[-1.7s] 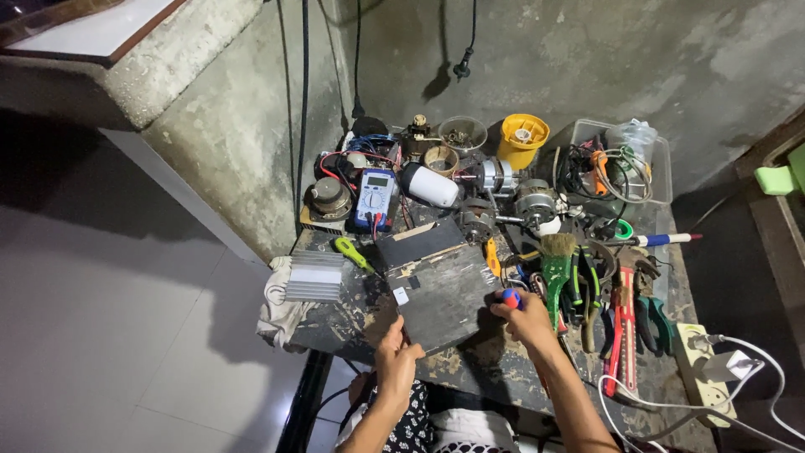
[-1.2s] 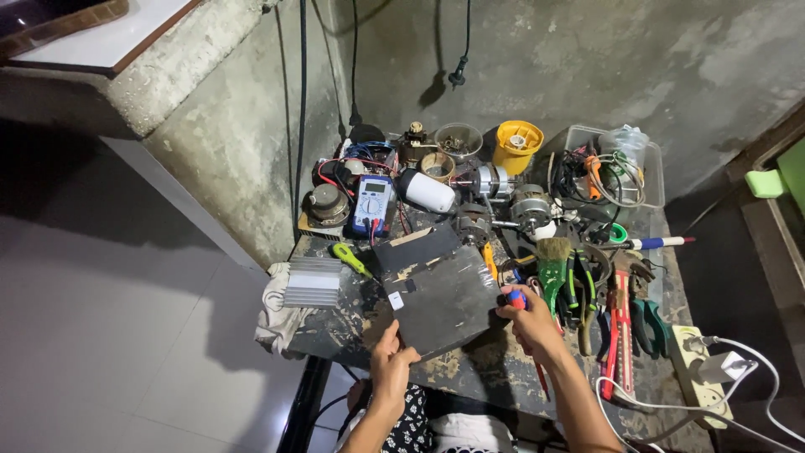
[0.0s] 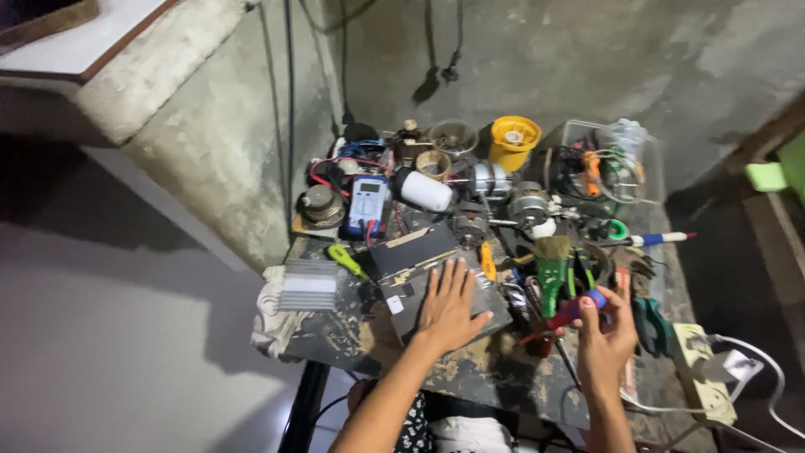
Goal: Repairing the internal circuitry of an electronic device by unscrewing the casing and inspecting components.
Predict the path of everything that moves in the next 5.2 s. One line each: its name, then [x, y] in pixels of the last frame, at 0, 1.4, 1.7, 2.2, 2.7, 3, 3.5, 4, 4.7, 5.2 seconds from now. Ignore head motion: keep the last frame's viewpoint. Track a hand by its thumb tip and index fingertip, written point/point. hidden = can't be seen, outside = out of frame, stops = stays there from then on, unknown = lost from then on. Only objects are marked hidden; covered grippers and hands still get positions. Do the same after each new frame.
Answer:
dark gray electronic device casing: [428, 284] [417, 289] stops
red and blue screwdriver: [561, 320] [421, 265] [408, 266] [406, 265] [402, 267] [400, 267] [399, 268] [398, 267] [381, 252] [380, 249]
left hand: [490, 313]/[473, 269] [476, 344]/[457, 288] [474, 338]/[460, 286] [474, 339]/[461, 287] [473, 339]/[460, 289] [474, 338]/[462, 288] [473, 339]/[463, 291] [473, 338]/[464, 291] [475, 341]/[456, 292] [477, 339]/[458, 294]
right hand: [587, 299]/[596, 289] [442, 261]/[454, 242] [424, 262]/[433, 242] [421, 260]/[432, 241] [413, 264]/[424, 244] [410, 263]/[422, 247] [406, 264]/[417, 245] [405, 265]/[417, 245] [385, 237]/[375, 237] [378, 248]/[372, 236]

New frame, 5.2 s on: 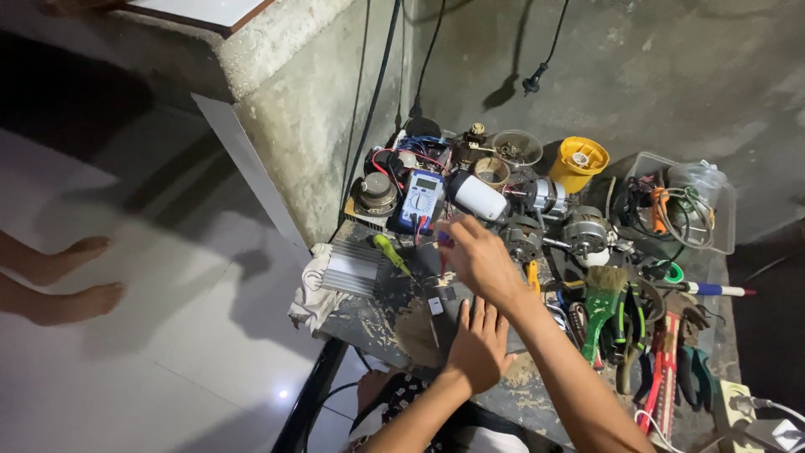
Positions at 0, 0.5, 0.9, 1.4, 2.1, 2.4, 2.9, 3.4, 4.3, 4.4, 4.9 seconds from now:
dark gray electronic device casing: [459, 292] [460, 294] [461, 292] [462, 289] [469, 308] stops
red and blue screwdriver: [444, 248] [447, 252] [448, 250] [455, 250] [461, 253] [465, 257] [496, 284] [490, 288] [481, 285] stops
left hand: [517, 356]/[503, 307] [517, 357]/[504, 309] [516, 356]/[506, 302] [516, 356]/[506, 301] [440, 279]/[440, 281] [441, 272]/[435, 280] [441, 280]/[441, 277] [448, 276]/[450, 270] [448, 275]/[449, 269] [448, 279]/[452, 274] [444, 278]/[453, 267]
right hand: [443, 246]/[440, 233] [447, 245]/[444, 230] [443, 244]/[445, 226] [452, 246]/[457, 220] [467, 250]/[465, 230] [464, 255]/[469, 236] [526, 282]/[536, 276] [524, 296]/[523, 287] [488, 300]/[497, 299] stops

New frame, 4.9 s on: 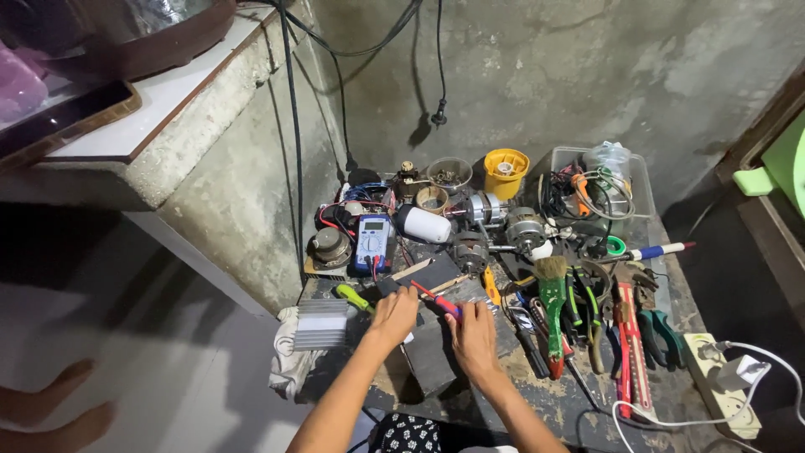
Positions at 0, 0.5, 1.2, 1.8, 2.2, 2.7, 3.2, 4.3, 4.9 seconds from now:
dark gray electronic device casing: [433, 326] [435, 321] [465, 320] [464, 319] [460, 319] [444, 314] [427, 317] stops
red and blue screwdriver: [440, 301] [444, 295] [503, 330] [509, 344] [498, 341] [446, 294] [380, 267] [374, 258] [366, 261]
left hand: [404, 307]/[410, 294] [401, 313]/[388, 326] [443, 326]/[418, 318] [444, 332]/[411, 318] [441, 331]/[412, 319] [426, 319]/[399, 310] [400, 306]/[384, 309] [391, 307]/[379, 311] [384, 299]/[378, 295]
right hand: [449, 316]/[458, 311] [451, 298]/[457, 286] [535, 345]/[537, 332] [542, 361]/[545, 347] [528, 358]/[530, 344] [452, 290]/[453, 282] [362, 252]/[382, 245] [363, 251]/[358, 231] [363, 252]/[356, 237]

